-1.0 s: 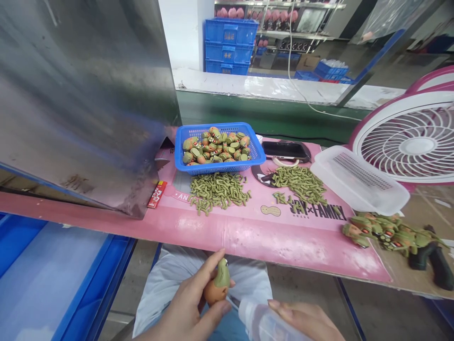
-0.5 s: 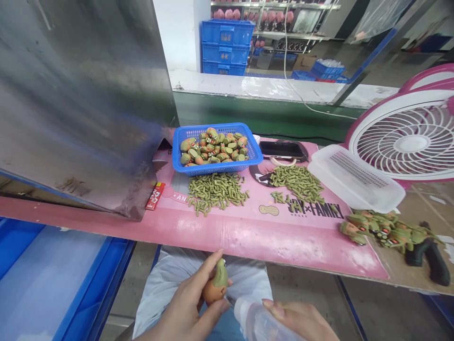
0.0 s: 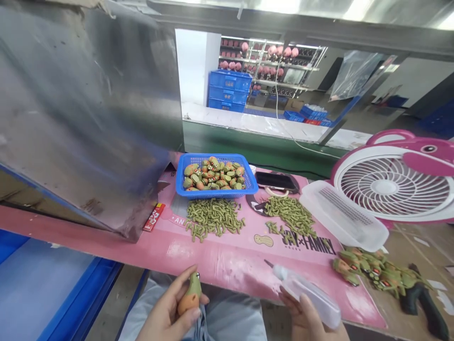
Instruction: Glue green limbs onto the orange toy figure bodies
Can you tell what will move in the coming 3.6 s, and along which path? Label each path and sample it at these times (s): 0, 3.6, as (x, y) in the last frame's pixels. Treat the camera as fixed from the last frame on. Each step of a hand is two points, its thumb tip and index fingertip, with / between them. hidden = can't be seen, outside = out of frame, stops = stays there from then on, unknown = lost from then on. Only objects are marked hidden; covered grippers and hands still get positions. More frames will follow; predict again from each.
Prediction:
orange and green toy figure: (190, 296) (219, 340)
translucent glue bottle: (309, 296) (280, 246)
left hand: (195, 305)/(196, 269) outside/(237, 306)

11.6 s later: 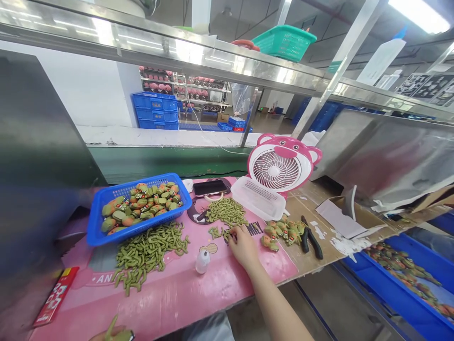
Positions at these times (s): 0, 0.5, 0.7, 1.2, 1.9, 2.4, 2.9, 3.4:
small green toy limb: hidden (236, 231) (236, 243) (174, 340) outside outside outside hidden
right hand: (230, 235)/(229, 235) (233, 233)/(233, 234) (234, 242)/(236, 244) outside outside outside outside/(174, 334) outside/(173, 338)

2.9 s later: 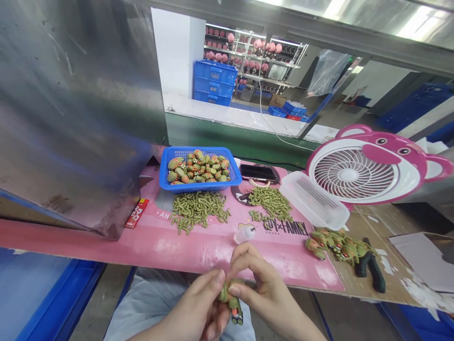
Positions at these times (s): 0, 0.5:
orange and green toy figure: (231, 298) (230, 285)
left hand: (226, 268)/(232, 294) (211, 277)/(230, 269)
right hand: (237, 283)/(232, 273) (232, 301)/(233, 275)

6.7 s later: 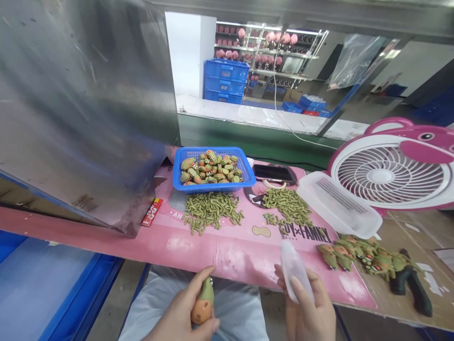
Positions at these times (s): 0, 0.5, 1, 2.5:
translucent glue bottle: (295, 270) (292, 248) stops
orange and green toy figure: (204, 302) (189, 297) (193, 304) (214, 318)
green toy limb: hidden hidden (230, 218) (219, 321)
left hand: (207, 322)/(213, 269) (196, 311)/(202, 263) (199, 319)/(206, 269) (202, 328)/(226, 281)
right hand: (291, 273)/(293, 268) (277, 251)/(298, 252) (228, 219)/(231, 217) (218, 320)/(216, 328)

